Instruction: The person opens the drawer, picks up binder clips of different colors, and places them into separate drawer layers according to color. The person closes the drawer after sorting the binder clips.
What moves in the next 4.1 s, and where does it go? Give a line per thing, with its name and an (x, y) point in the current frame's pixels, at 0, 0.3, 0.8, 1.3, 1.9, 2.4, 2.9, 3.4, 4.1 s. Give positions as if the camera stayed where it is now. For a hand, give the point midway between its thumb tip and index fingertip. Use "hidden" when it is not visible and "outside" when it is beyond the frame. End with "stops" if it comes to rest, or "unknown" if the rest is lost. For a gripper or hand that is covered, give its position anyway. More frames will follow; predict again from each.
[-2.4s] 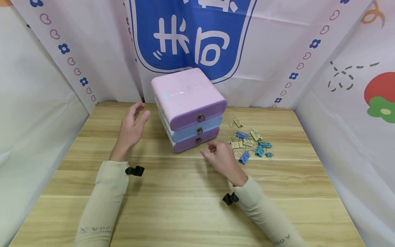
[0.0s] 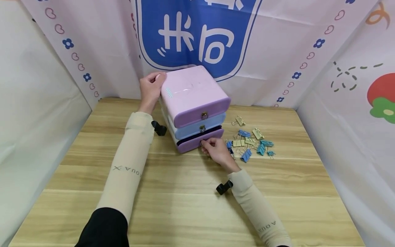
purple bottom drawer: (200, 141) (201, 142) (203, 146) (206, 150) stops
right hand: (197, 145) (199, 148) (203, 156) (207, 164) (218, 170) (232, 158) (229, 156) (229, 155) (232, 157)

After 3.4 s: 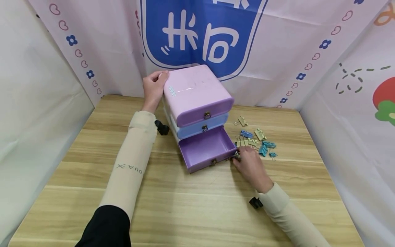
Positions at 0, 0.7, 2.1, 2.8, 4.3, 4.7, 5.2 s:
dark blue binder clip: (236, 156) (241, 157) (226, 138) (219, 143) (219, 148) stops
right hand: (230, 155) (233, 158) (220, 140) (213, 143) (243, 145) (245, 149) (242, 155)

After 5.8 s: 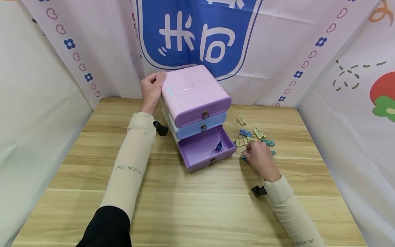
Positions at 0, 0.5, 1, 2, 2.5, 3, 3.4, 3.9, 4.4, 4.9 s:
large blue binder clip: (244, 157) (246, 150) (239, 140) (208, 143) (202, 149) (202, 153) stops
right hand: (241, 151) (242, 146) (235, 137) (203, 141) (197, 146) (200, 144) (218, 139) (233, 139) (235, 145) (230, 147)

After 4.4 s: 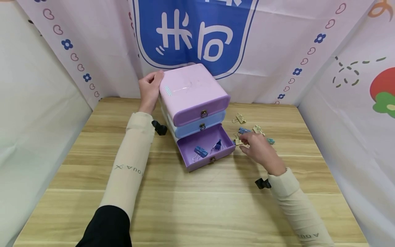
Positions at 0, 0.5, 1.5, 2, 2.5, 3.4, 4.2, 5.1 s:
small blue binder clip: (235, 142) (234, 141) (234, 140) (234, 140) (238, 139) (229, 135) (212, 138) (209, 144)
right hand: (234, 143) (229, 146) (225, 142) (226, 142) (231, 140) (221, 137) (206, 140) (202, 144)

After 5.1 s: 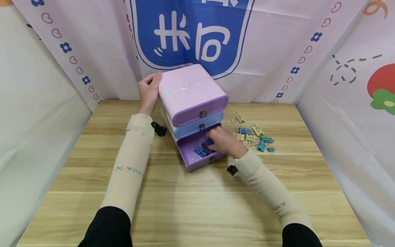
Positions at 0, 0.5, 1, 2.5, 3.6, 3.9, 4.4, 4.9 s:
large blue binder clip: (245, 131) (245, 131) hidden (244, 131) (244, 132) (246, 129) (243, 128) (231, 131)
right hand: (202, 144) (204, 142) (217, 136) (241, 131) (245, 126) (246, 124) (239, 122) (226, 125)

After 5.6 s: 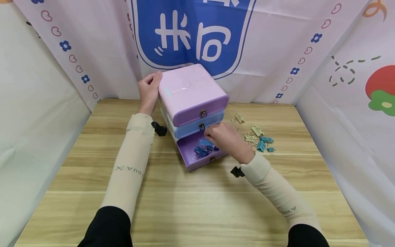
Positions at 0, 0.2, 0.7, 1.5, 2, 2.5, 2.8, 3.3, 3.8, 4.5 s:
large blue binder clip: (206, 142) (200, 145) (188, 147) stops
right hand: (201, 137) (196, 139) (185, 140) (192, 145) (209, 145) (213, 158) (211, 162) (207, 163) (207, 164) (206, 157)

